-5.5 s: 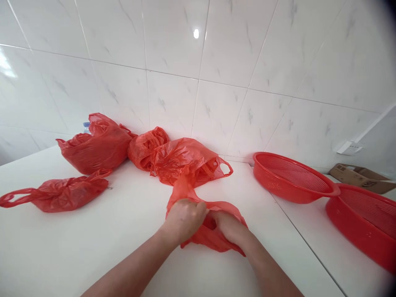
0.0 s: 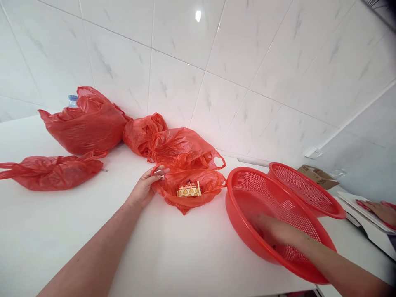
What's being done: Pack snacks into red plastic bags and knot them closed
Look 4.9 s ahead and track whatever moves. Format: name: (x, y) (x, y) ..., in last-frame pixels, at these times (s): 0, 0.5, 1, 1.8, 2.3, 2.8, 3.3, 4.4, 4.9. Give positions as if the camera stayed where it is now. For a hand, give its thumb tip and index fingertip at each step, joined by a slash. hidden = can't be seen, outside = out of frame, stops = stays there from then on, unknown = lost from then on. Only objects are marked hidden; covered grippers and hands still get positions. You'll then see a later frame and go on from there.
red plastic bag: (191, 190) (192, 190) (191, 190) (184, 190) (192, 186) (189, 193) (196, 189) (190, 180) (181, 183)
left hand: (163, 176)/(163, 168) (162, 176)/(163, 167) (161, 177)/(162, 168) (161, 179)/(161, 168) (156, 176)/(154, 164) (168, 180)/(168, 170) (144, 163)/(148, 160) (172, 187)/(166, 164) (161, 173)/(160, 171)

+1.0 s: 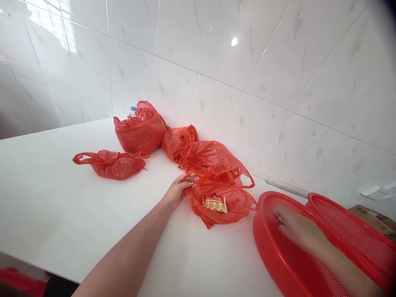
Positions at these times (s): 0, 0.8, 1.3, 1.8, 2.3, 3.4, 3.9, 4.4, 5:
red plastic bag: (220, 204) (213, 202) (220, 200) (215, 206) (226, 203) (222, 193) (211, 194) (208, 193) (225, 215)
yellow biscuit packet: (215, 204) (215, 204) hidden hidden hidden (219, 197) hidden hidden hidden
left hand: (192, 184)/(194, 175) (192, 186)/(193, 175) (189, 182)/(187, 170) (200, 188)/(199, 178) (182, 168)/(185, 166) (206, 196)/(201, 173) (194, 180)/(192, 178) (189, 180)/(189, 178) (211, 201)/(213, 196)

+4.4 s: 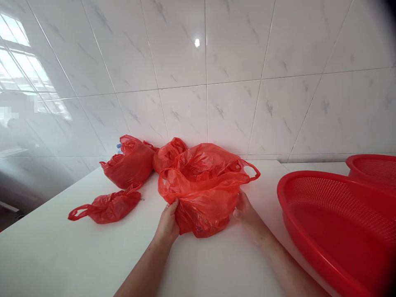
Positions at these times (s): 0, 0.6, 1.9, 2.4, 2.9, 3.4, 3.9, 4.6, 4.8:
red plastic bag: (202, 206) (222, 229) (223, 255) (221, 250) (221, 249) (224, 244) (223, 227) (221, 227) (218, 233)
left hand: (180, 198)/(180, 195) (199, 217)/(205, 209) (215, 221)/(218, 219) (209, 211)/(208, 220) (213, 216)/(209, 222) (214, 220)/(212, 223) (189, 204)/(186, 212) (206, 240)/(200, 197) (224, 250)/(221, 216)
right hand: (237, 209)/(233, 183) (249, 197)/(242, 197) (217, 214)/(214, 218) (224, 214)/(218, 218) (220, 217)/(220, 217) (235, 206)/(232, 199) (256, 202)/(261, 198) (239, 224)/(234, 195) (219, 236)/(212, 214)

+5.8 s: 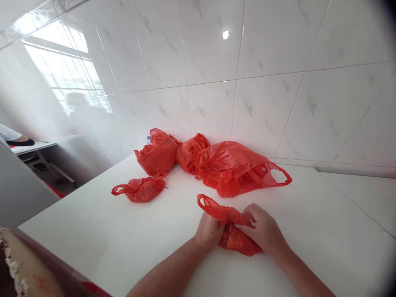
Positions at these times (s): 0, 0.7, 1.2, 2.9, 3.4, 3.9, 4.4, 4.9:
red plastic bag: (235, 231) (224, 225) (219, 238) hidden hidden hidden hidden hidden
red plastic bag: hidden hidden hidden hidden hidden hidden (244, 184) (254, 198)
left hand: (224, 220)/(230, 223) (207, 197)/(210, 207) (210, 226)/(216, 216) unknown
right hand: (239, 222)/(248, 223) (247, 211)/(253, 221) (254, 208)/(253, 214) (249, 214)/(250, 217) (250, 213)/(249, 218) (249, 199)/(249, 190) (246, 196)/(251, 183) (269, 196)/(270, 198)

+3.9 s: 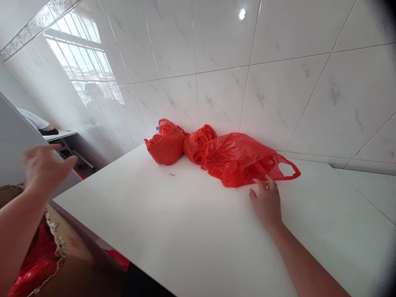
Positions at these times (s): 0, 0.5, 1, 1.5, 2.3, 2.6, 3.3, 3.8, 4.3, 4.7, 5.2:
red plastic bag: hidden (249, 175) (258, 188) (258, 208) (269, 186) (263, 187) (251, 208) (249, 189) (262, 206) (251, 200) (248, 206)
left hand: (89, 151)/(83, 140) (233, 187)/(237, 163) (236, 169)/(229, 160) (248, 234)/(248, 198) (227, 191)/(226, 194) (237, 203)/(232, 205) (241, 200)/(237, 202) (216, 181)/(219, 178) (230, 200)/(236, 183) (228, 183)/(221, 196) (212, 175)/(210, 174)
right hand: (253, 189)/(254, 181) (250, 187)/(256, 175) (274, 187)/(275, 189) (263, 188)/(260, 190) (355, 202)/(342, 197) (286, 197)/(278, 197) (249, 209)/(251, 213) (299, 199)/(300, 194) (294, 196)/(283, 196) (276, 201)/(273, 194) (273, 220)/(274, 201)

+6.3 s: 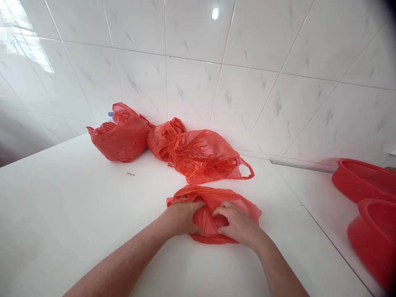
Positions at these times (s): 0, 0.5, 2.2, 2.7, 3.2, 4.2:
red plastic bag: (213, 214) (212, 223) (211, 206) (210, 205) (211, 204) (208, 197)
left hand: (198, 231)/(205, 214) (189, 245)/(199, 232) (212, 230)/(221, 229) (219, 231)/(223, 231) (220, 233)/(221, 240) (214, 243)/(224, 225)
right hand: (224, 228)/(215, 220) (223, 211)/(226, 209) (265, 189)/(263, 199) (256, 189)/(253, 196) (304, 199)/(312, 192) outside/(395, 268)

